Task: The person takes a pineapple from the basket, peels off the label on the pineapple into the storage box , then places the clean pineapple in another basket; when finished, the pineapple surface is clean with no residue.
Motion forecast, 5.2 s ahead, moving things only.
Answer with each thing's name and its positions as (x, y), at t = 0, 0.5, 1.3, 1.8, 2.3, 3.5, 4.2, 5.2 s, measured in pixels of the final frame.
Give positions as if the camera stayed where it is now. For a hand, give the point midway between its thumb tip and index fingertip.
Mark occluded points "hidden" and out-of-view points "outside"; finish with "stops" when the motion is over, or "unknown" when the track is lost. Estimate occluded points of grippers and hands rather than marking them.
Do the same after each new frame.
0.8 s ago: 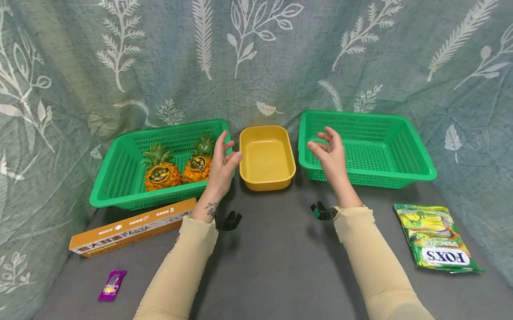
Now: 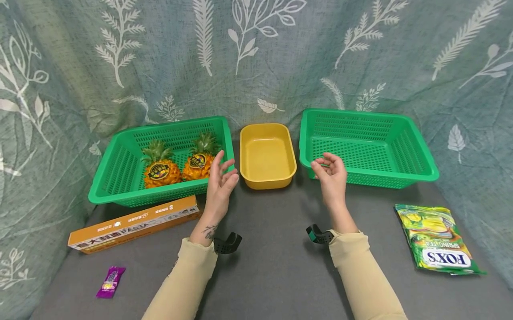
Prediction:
small pineapple: (200, 161) (200, 161) (200, 161) (200, 161) (200, 161) (209, 158) (214, 151) (270, 200)
round black and yellow label sticker: (198, 161) (198, 161) (198, 161) (198, 161) hidden (203, 157) (204, 146) (245, 207)
left hand: (221, 160) (219, 166) (184, 137) (190, 130) (194, 145) (198, 159) (200, 149) (243, 207)
right hand: (304, 159) (302, 172) (316, 168) stops

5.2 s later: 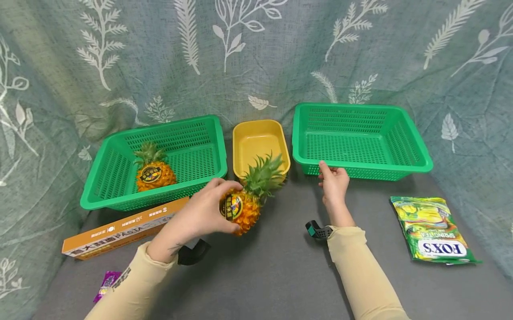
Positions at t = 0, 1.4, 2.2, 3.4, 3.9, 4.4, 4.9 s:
small pineapple: (248, 200) (257, 225) (254, 225) (258, 217) (267, 208) stops
round black and yellow label sticker: (232, 207) (242, 228) (242, 227) (249, 217) (258, 207) (260, 205) (259, 203)
left hand: (233, 206) (239, 224) (234, 223) (233, 216) (242, 205) stops
right hand: (312, 164) (276, 187) (267, 214) (273, 208) (282, 201) (282, 194) (264, 189)

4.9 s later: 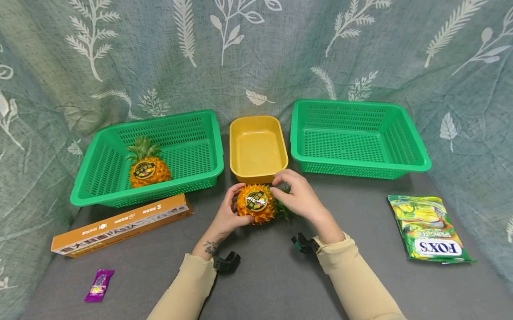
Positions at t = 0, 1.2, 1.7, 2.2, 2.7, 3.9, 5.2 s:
small pineapple: (264, 204) (258, 205) (257, 205) (253, 208) (266, 202) (265, 202) (256, 204)
round black and yellow label sticker: (256, 201) (253, 200) (253, 200) (250, 201) (262, 153) (262, 173) (262, 173)
left hand: (240, 199) (239, 197) (239, 196) (239, 196) (239, 197) (239, 197) (209, 183)
right hand: (262, 187) (247, 191) (249, 194) (249, 202) (260, 158) (254, 162) (236, 201)

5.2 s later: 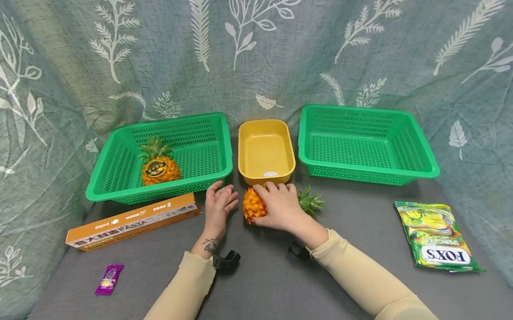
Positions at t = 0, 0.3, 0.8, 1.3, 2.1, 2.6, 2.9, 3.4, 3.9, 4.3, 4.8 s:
small pineapple: (263, 205) (263, 209) (267, 220) (278, 233) (296, 221) (294, 221) (295, 221) (295, 220) (292, 220) (294, 220) (301, 224)
left hand: (218, 184) (213, 180) (208, 178) stops
right hand: (244, 202) (244, 203) (251, 218) (264, 235) (289, 232) (278, 229) (285, 213) (284, 219) (282, 220) (283, 223) (292, 230)

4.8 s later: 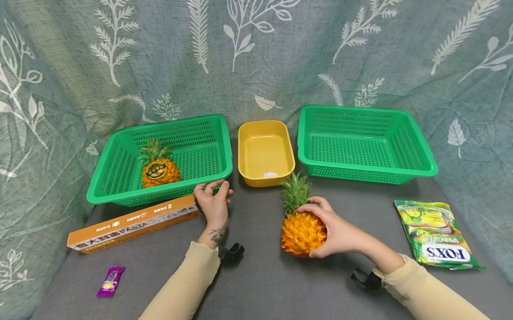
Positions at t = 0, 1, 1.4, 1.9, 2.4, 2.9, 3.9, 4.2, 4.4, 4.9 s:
small pineapple: (301, 224) (321, 139) (329, 126) (329, 131) (327, 148) stops
left hand: (208, 180) (208, 180) (208, 181) (209, 181) (209, 181) (209, 180) (208, 181) (208, 182) (208, 181) (222, 185)
right hand: (292, 230) (313, 147) (318, 131) (319, 130) (314, 138) (312, 133) (311, 174) (318, 171) (321, 170) (328, 169)

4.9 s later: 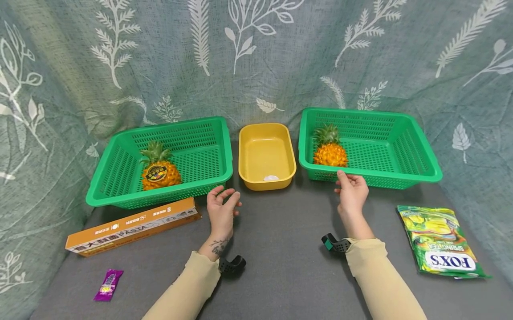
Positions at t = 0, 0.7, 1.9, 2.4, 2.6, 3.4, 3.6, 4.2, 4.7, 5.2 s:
small pineapple: (160, 171) (160, 171) (160, 171) (163, 169) (163, 169) (162, 169) (163, 168) (160, 165) (158, 152) (188, 149)
left hand: (222, 188) (194, 152) (146, 149) (154, 165) unknown

